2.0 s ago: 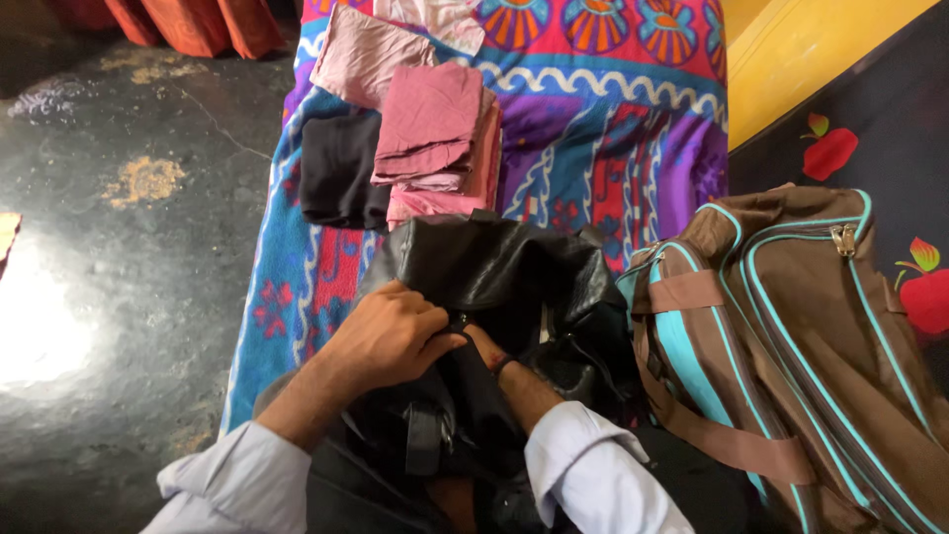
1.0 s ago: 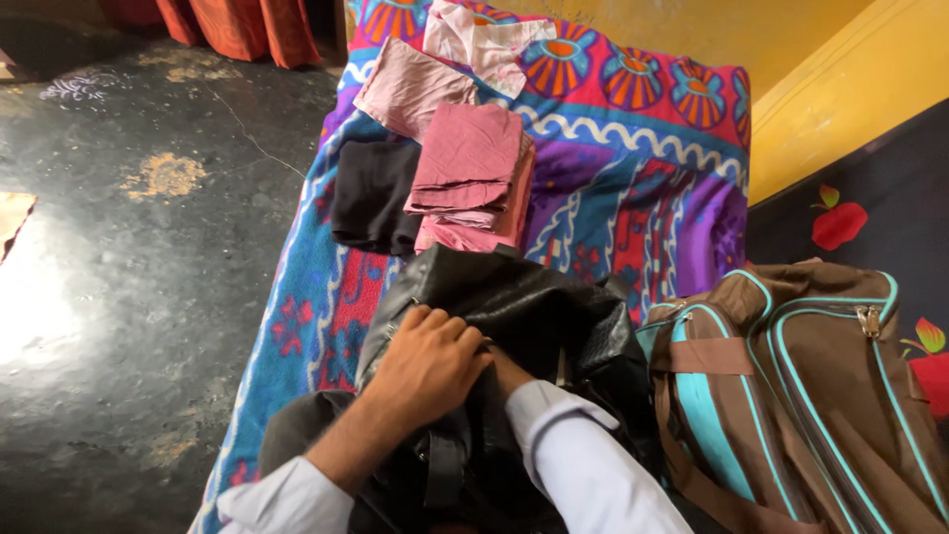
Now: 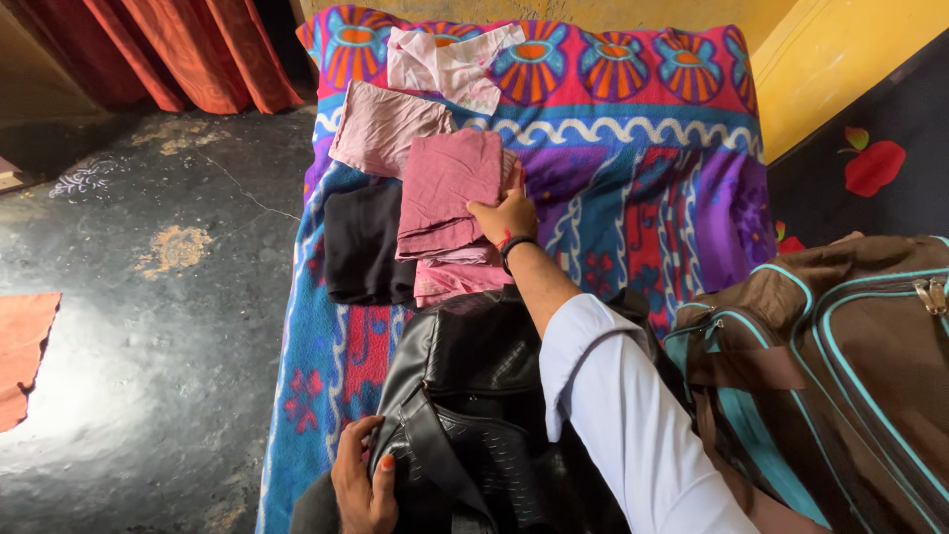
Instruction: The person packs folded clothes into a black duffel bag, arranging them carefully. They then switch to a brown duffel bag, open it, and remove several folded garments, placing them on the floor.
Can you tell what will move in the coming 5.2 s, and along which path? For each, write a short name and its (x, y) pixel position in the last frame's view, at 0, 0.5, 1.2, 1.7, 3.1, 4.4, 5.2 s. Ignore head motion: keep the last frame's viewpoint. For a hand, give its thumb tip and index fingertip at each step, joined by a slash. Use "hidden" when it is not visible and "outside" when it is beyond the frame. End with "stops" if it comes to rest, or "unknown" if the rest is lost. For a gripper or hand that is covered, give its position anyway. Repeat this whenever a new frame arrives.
black leather duffel bag: (497, 408) (503, 417) (489, 451) (513, 446) (548, 445) (515, 417) (552, 395)
dusty rose folded cloth: (448, 193) (448, 187) outside outside (548, 416) (550, 439) (553, 431)
light pink striped folded cloth: (463, 255) (463, 255) (463, 255) (463, 255) (463, 255) (463, 255) (458, 198)
left hand: (387, 452)/(377, 419) (396, 447)/(383, 414) outside/(570, 470) outside (602, 446)/(578, 389) (577, 462)/(573, 429) (484, 229)/(497, 182)
right hand: (469, 207)/(516, 178) (469, 186)/(474, 171) outside/(643, 504) outside/(657, 522) (601, 454)/(658, 401) (555, 457)/(546, 407) (549, 465)/(547, 418)

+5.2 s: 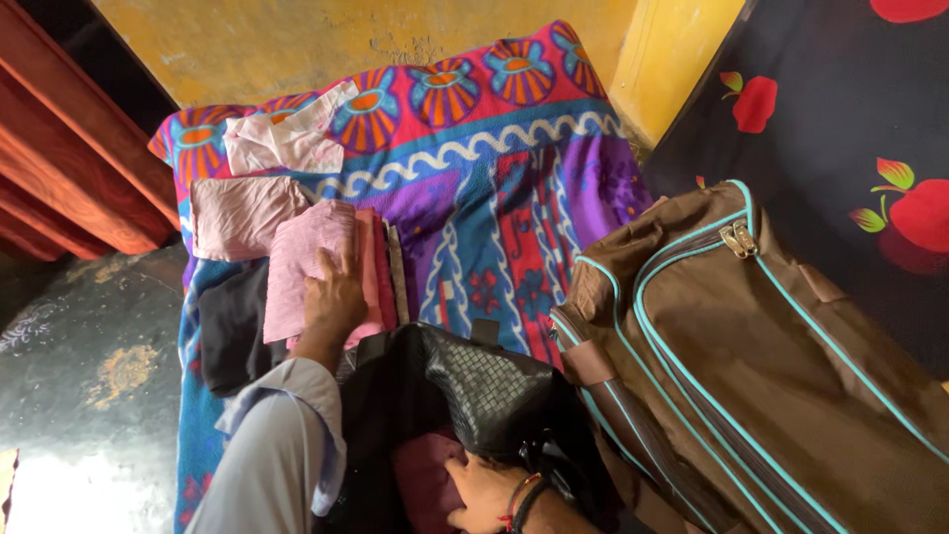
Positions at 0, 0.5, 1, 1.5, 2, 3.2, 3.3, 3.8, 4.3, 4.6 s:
black leather duffel bag: (460, 438) (436, 467) (427, 498) (423, 493) (413, 493) (432, 496) (432, 496) (432, 496) (425, 492) (437, 473)
light pink striped folded cloth: (308, 270) (314, 286) (438, 485) (431, 455) (427, 453) (428, 457) (427, 454) (437, 486) (423, 492) (423, 492)
left hand: (354, 288)/(351, 240) (243, 332)/(257, 269) (417, 532)/(420, 488) (430, 521)/(405, 466) (455, 501)/(433, 445) (468, 494)/(445, 450) (469, 492)/(446, 446) (392, 496)/(381, 445) (391, 505)/(390, 480) (350, 320)/(329, 300)
right hand: (456, 520)/(455, 466) (451, 503)/(461, 460) (451, 458)/(446, 415) (458, 470)/(488, 431) (456, 419)/(469, 383) (456, 471)/(457, 429) (453, 467)/(451, 415) (436, 433)/(440, 411) (419, 450)/(448, 423) (428, 405)/(417, 420)

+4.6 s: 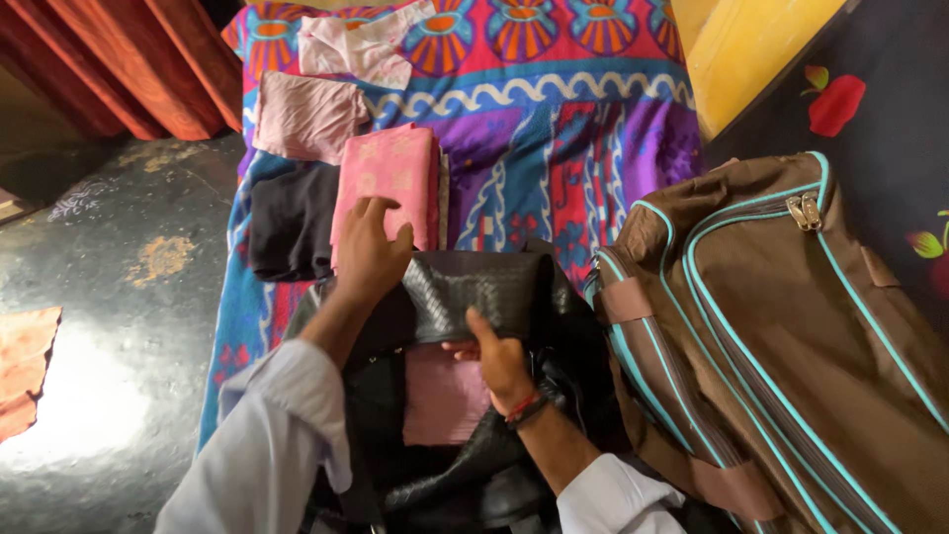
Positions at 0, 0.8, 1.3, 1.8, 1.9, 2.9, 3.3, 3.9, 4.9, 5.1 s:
black leather duffel bag: (460, 386) (483, 372) (439, 389) (439, 389) (439, 389) (449, 396) (461, 402) (461, 402) (444, 403) (444, 405)
pink gold-patterned folded cloth: (389, 185) (386, 192) (324, 144) (518, 485) (533, 519) (485, 366) (473, 387) (462, 406) (437, 354) (445, 364)
left hand: (409, 229)/(393, 206) (426, 215)/(396, 188) (276, 175)/(268, 91) (443, 438)/(436, 384) (437, 414)/(426, 364) (445, 280)/(434, 268) (517, 439)/(527, 391) (515, 450)/(521, 396) (445, 422)/(439, 411) (446, 391)/(430, 381)
right hand: (465, 321)/(451, 335) (450, 336)/(439, 349) (419, 408)/(415, 387) (558, 484)/(528, 440) (569, 503)/(538, 455) (529, 322)/(553, 316) (506, 310)/(513, 289) (511, 419)/(515, 371) (441, 392)/(431, 359) (439, 415)/(429, 374)

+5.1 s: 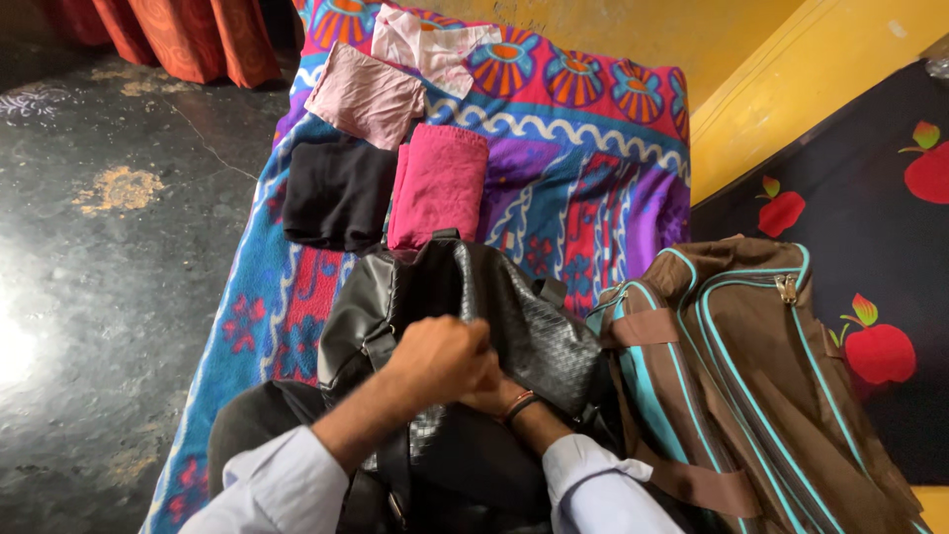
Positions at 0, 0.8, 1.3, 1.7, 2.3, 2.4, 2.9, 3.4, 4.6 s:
black leather duffel bag: (467, 371) (433, 343) (431, 337) (409, 375) (468, 384) (474, 382) (471, 379) (468, 365) (440, 359)
pink gold-patterned folded cloth: (458, 333) (482, 351) stops
hot pink folded cloth: (439, 184) (433, 186) (427, 170) (504, 187) (455, 401) (462, 397) (535, 386) (538, 398) (543, 396)
left hand: (487, 355)/(470, 345) (447, 318)/(449, 287) (454, 319)/(454, 293) (452, 307)/(453, 275) (438, 404)/(446, 356) (442, 407)/(454, 367) (546, 357)/(556, 354) (546, 350)/(558, 337) (571, 355)/(574, 334)
right hand: (440, 385)/(439, 346) (449, 205)/(469, 195) (438, 183)/(452, 145) (517, 247)/(525, 190) (496, 420)/(546, 384) (532, 396)/(569, 355) (556, 411)/(583, 344) (534, 464)/(555, 420) (512, 419)/(534, 390)

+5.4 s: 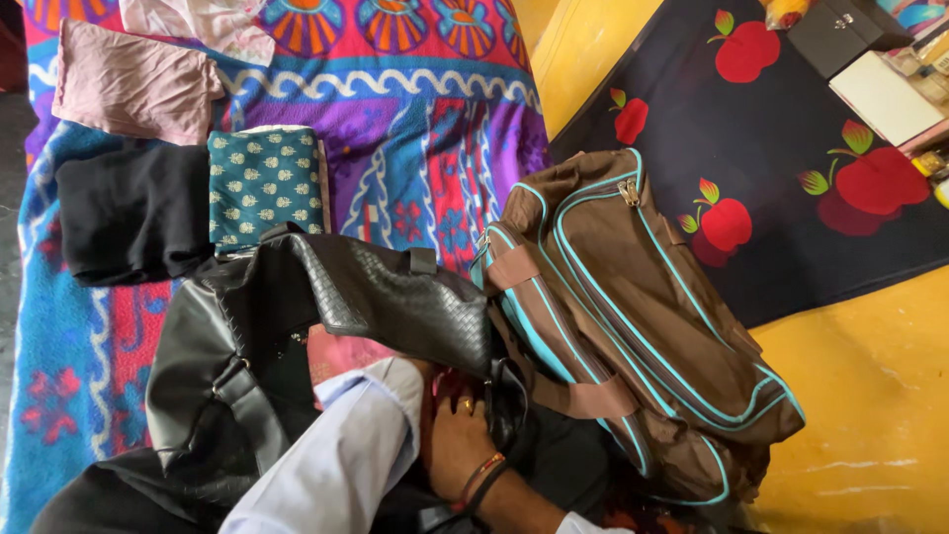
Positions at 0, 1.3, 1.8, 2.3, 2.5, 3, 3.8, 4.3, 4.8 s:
black leather duffel bag: (338, 371) (344, 367) (342, 391) (352, 510) stops
hot pink folded cloth: (448, 386) (449, 400) (451, 353) hidden hidden hidden hidden hidden hidden
black folded garment: (135, 212) (135, 212) (135, 212) (135, 212) (127, 207) (139, 206) (136, 204) (318, 376) (358, 363)
left hand: (464, 348)/(472, 322) (463, 377)/(470, 347) (417, 386)/(424, 339) (255, 217)/(241, 202) (211, 247)/(170, 208) (174, 224)/(172, 221) (76, 194)/(86, 156) (234, 357)/(268, 346) (248, 350)/(284, 337)
right hand: (432, 456)/(438, 389) (449, 429)/(473, 391) (495, 383)/(469, 312) (327, 335)/(313, 281) (314, 332)/(306, 278) (326, 337)/(319, 284) (321, 344)/(311, 286) (384, 376)/(364, 336) (426, 362)/(427, 300)

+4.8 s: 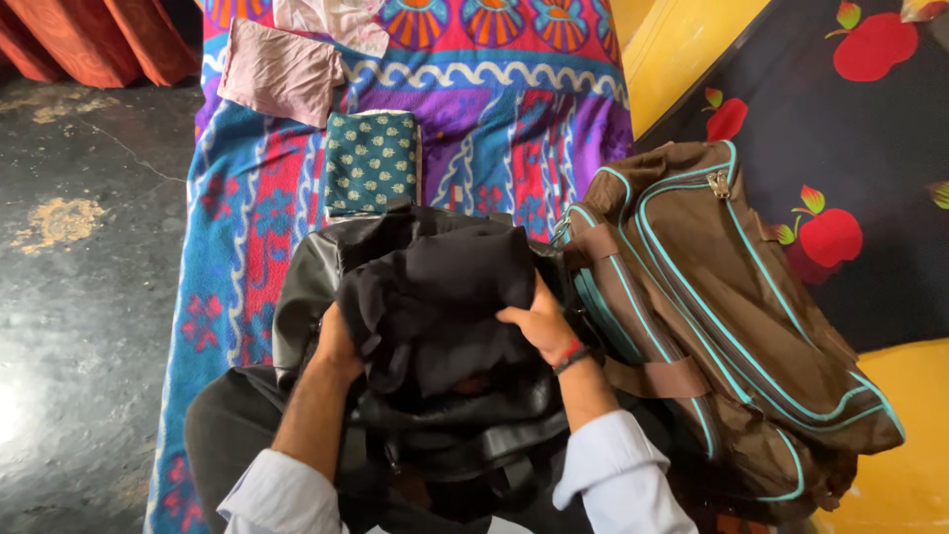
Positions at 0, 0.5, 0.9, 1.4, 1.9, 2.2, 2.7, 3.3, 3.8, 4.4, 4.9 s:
black folded garment: (439, 309) (442, 310) (442, 316) (436, 317) (458, 311) (491, 317) (416, 383) (410, 381) (408, 385) (405, 378) (398, 376)
left hand: (351, 289)/(379, 284) (381, 302)/(393, 287) (396, 324)/(380, 278) (391, 330)/(374, 295) (425, 327)/(385, 274) (415, 312)/(373, 240) (308, 379)/(255, 325) (293, 399)/(232, 342) (286, 405)/(241, 337) (239, 375)/(248, 357) (264, 384)/(242, 341)
right hand: (498, 315)/(503, 261) (506, 318)/(504, 280) (506, 324)/(507, 285) (430, 347)/(467, 301) (527, 311)/(512, 272) (593, 308)/(578, 257) (558, 381)/(541, 333) (484, 389)/(499, 349) (461, 334)/(446, 323) (331, 405)/(343, 347) (342, 452)/(355, 376)

